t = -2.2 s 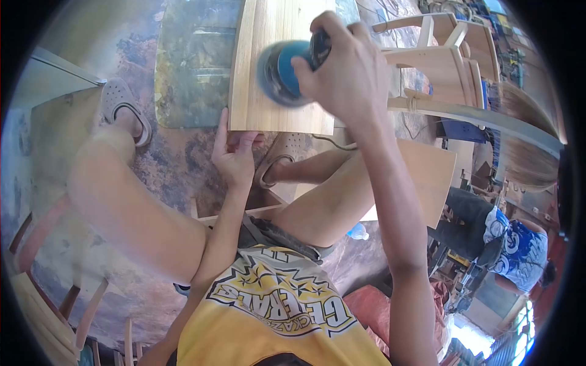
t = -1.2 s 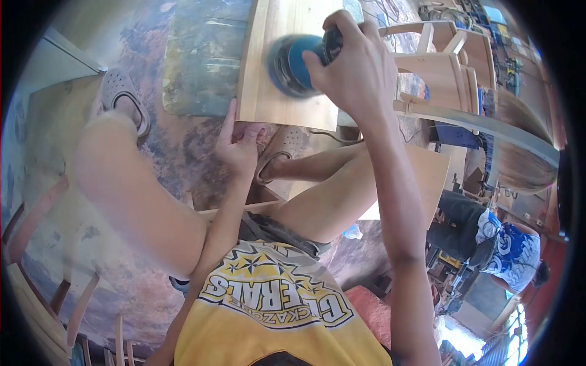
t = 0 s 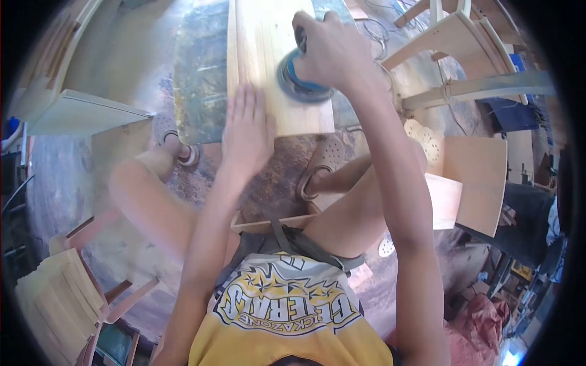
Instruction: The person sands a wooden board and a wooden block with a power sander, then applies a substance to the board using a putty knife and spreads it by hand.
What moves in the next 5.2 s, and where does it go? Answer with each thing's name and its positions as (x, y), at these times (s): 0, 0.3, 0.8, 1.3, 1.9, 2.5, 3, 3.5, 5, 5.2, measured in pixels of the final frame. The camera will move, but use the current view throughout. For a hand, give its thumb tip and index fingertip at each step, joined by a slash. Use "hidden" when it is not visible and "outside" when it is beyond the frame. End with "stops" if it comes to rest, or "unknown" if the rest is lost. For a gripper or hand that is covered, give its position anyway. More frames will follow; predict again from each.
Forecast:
blue and black corded orbital sander: (307, 66) (284, 76) (262, 52) outside (299, 65) (302, 40) (284, 21) (290, 3) (254, 51) (262, 66)
left hand: (264, 116)/(260, 92) (278, 105)/(249, 62) (292, 68)/(269, 33) (283, 1)/outside (232, 51)/(240, 36) (185, 74)/(191, 53) (181, 104)/(187, 74) (206, 176)/(209, 150) (192, 200)/(195, 171) (199, 204)/(197, 180)
right hand: (309, 51)/(307, 29) (282, 76)/(280, 34) (298, 17)/(298, 1) (367, 16)/(365, 11) (269, 78)/(276, 57) (273, 48)/(286, 22) (261, 29)/(273, 6) (266, 12)/outside (243, 76)/(236, 37) (251, 94)/(246, 48)

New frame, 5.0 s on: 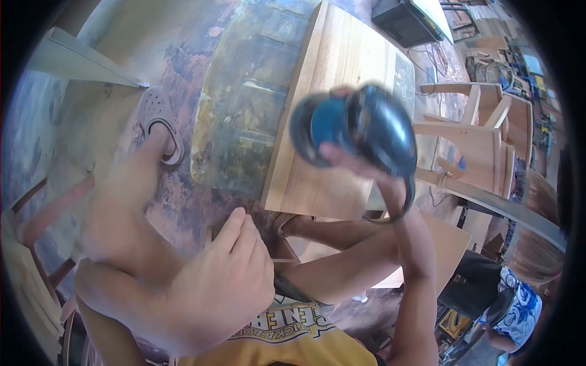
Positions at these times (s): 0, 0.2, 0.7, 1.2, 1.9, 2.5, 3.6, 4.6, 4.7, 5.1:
blue and black corded orbital sander: (350, 130) (351, 159) (376, 121) (343, 203) (377, 232) (385, 225) (376, 200) (385, 190) (387, 192) (367, 197)
left hand: (237, 300)/(241, 267) (235, 295)/(235, 268) (224, 265)/(217, 249) (192, 205)/(182, 173) (252, 223)/(265, 175) (299, 190)/(313, 148) (395, 153)/(386, 137) (331, 257)/(357, 240) (331, 275)/(361, 259) (269, 232)/(298, 201)
right hand: (318, 149)/(336, 92) (320, 179)/(343, 121) (346, 129)/(365, 91) (309, 220)/(323, 176) (357, 238)/(384, 202) (363, 231)/(390, 200) (379, 232)/(418, 167) (405, 189)/(416, 160) (404, 188)/(415, 162) (384, 193)/(398, 167)

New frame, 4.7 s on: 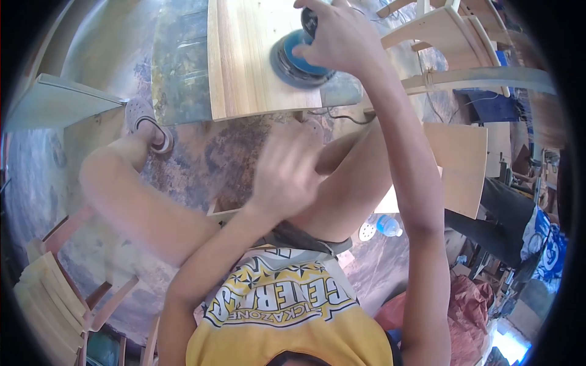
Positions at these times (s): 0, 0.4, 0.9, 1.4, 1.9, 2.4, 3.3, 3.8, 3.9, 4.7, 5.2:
blue and black corded orbital sander: (305, 49) (281, 57) (210, 80) (191, 75) (219, 13) outside outside outside outside outside (313, 30)
left hand: (309, 173)/(326, 134) (235, 150)/(239, 102) (216, 127)/(207, 111) (213, 124)/(211, 114) (220, 91)/(201, 77) (210, 25)/(205, 24) outside outside outside outside (249, 8)/outside
right hand: (316, 36)/(311, 12) (290, 44)/(289, 19) (220, 68)/(213, 37) (195, 58)/(193, 29) (218, 4)/outside outside outside outside outside outside (320, 12)/(320, 3)

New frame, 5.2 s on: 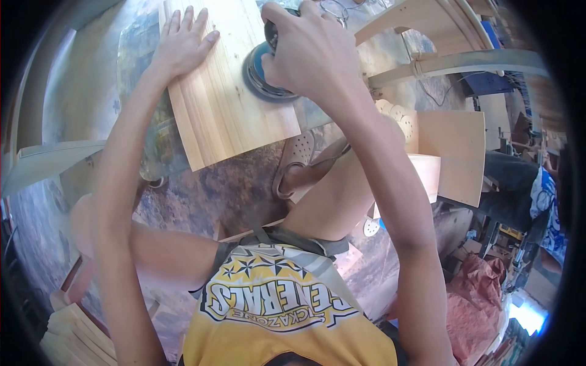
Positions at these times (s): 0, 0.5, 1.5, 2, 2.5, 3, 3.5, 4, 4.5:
blue and black corded orbital sander: (277, 62) (268, 82) (258, 6) outside (244, 10) (214, 25) (191, 11) outside outside
left hand: (210, 32)/(200, 7) (218, 61)/(214, 27) (265, 151)/(261, 93) (286, 115)/(260, 73) (194, 6)/outside (165, 35)/(179, 14) (169, 24)/(183, 7) (164, 21)/(170, 4) (164, 21)/(164, 4)
right hand: (280, 39)/(278, 25) (266, 68)/(264, 38) outside outside outside (205, 10)/outside outside outside outside

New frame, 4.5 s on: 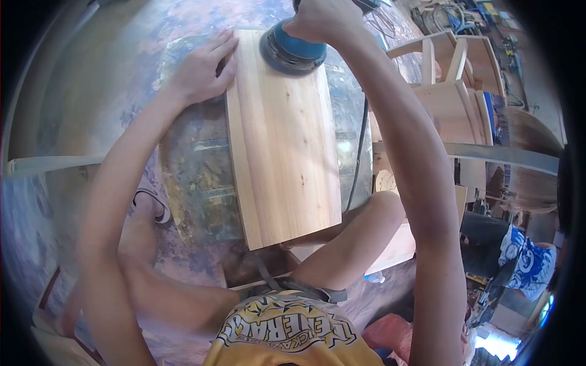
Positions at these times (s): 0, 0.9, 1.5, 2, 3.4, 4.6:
blue and black corded orbital sander: (298, 40) (299, 34) (319, 118) (292, 92) (279, 49) (258, 87)
left hand: (230, 58)/(234, 33) (232, 59)/(233, 30) (244, 71)/(268, 58) (232, 68)/(258, 48) (226, 57)/(238, 46) (227, 53)/(239, 35)
right hand: (301, 19)/outside (304, 16)/(305, 0) (321, 105)/(330, 76) (302, 76)/(305, 55) (285, 30)/(291, 14) (271, 58)/(273, 40)

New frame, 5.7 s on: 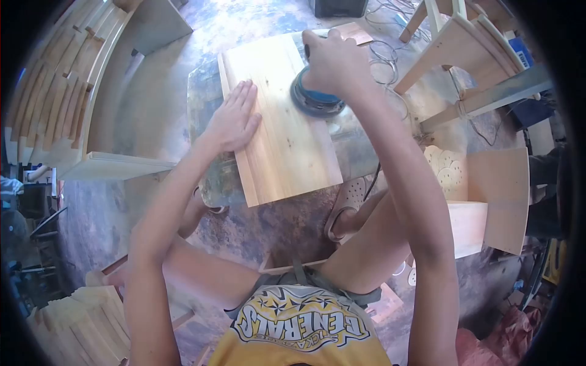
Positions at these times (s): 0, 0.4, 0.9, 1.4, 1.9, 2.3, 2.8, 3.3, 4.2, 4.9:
blue and black corded orbital sander: (318, 82) (298, 104) (295, 103) (251, 69) (242, 57) (236, 56) (239, 45) (255, 63) (263, 69) (299, 100)
left hand: (258, 113)/(251, 83) (245, 68)/(241, 49) (233, 82)/(248, 62) (227, 70)/(242, 55) (231, 66)/(238, 54) (228, 66)/(231, 50) (223, 64)/(226, 51) (228, 69)/(242, 50) (228, 64)/(237, 49) (266, 124)/(247, 87)
right hand: (317, 64)/(313, 41) (290, 97)/(277, 67) (291, 102)/(284, 85) (248, 59)/(243, 44) (237, 42)/(239, 32) (229, 41)/(232, 32) (232, 28)/(232, 19) (246, 50)/(243, 35) (257, 53)/(254, 39) (296, 85)/(290, 64)

